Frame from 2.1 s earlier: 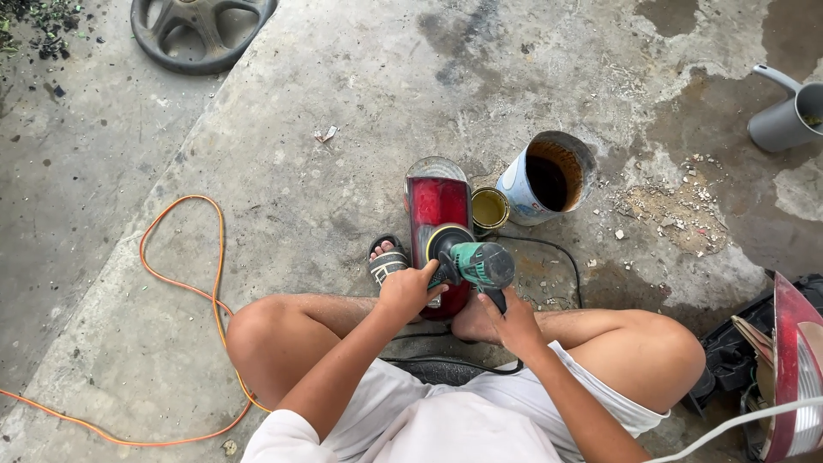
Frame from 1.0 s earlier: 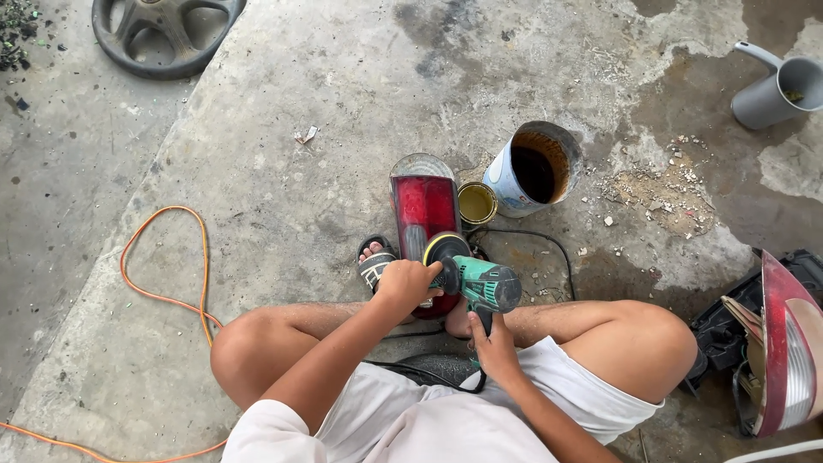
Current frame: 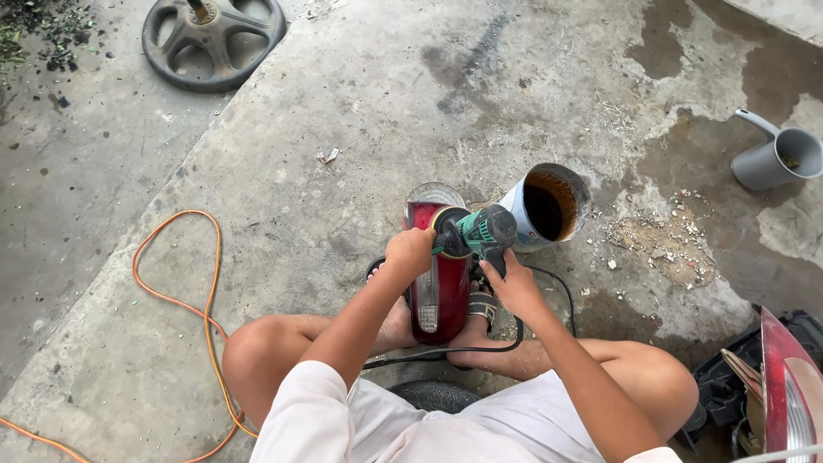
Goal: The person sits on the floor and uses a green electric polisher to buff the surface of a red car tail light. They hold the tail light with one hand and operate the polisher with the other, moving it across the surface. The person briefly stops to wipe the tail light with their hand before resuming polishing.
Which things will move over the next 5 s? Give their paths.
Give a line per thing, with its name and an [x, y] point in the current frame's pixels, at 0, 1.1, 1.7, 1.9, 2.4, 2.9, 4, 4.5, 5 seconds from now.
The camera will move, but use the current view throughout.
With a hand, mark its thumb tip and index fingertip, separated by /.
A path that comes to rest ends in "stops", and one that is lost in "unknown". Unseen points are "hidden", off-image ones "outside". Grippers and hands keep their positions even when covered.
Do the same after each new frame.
green electric polisher: [475, 231] [417, 216] [454, 232] [457, 246] [451, 284] [444, 308] [446, 232] [444, 204] [463, 211]
left hand: [423, 256]/[426, 244] [388, 257]/[384, 241] [413, 265]/[412, 251] [414, 277]/[414, 264] [408, 316]/[407, 301] [408, 346]/[402, 322] [420, 261]/[410, 245] [421, 234]/[410, 222] [436, 238]/[424, 225]
right hand: [481, 260]/[505, 252] [429, 242]/[443, 227] [467, 262]/[486, 250] [466, 277]/[487, 262] [460, 320]/[484, 305] [455, 353]/[479, 328] [466, 269]/[477, 247] [466, 238]/[478, 222] [484, 244]/[494, 231]

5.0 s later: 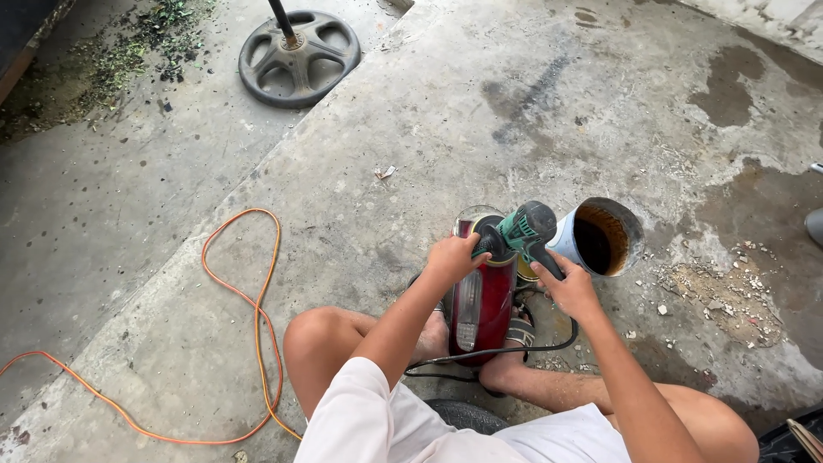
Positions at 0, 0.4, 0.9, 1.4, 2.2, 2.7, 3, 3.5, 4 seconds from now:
green electric polisher: [516, 233] [490, 235] [506, 243] [509, 241] [512, 245] [503, 245] [483, 245] [517, 249] [501, 262]
left hand: [486, 257]/[474, 244] [466, 264]/[453, 252] [478, 266]/[464, 255] [479, 267]/[466, 252] [484, 273]/[470, 259] [475, 272]/[462, 258] [459, 273]/[444, 260] [486, 274]/[470, 260] [470, 291]/[454, 278]
right hand: [535, 266]/[545, 255] [512, 270]/[521, 255] [526, 277]/[535, 264] [529, 276]/[538, 264] [533, 281]/[542, 268] [525, 280]/[533, 267] [505, 279]/[514, 262] [536, 284]/[546, 271] [517, 303]/[527, 288]

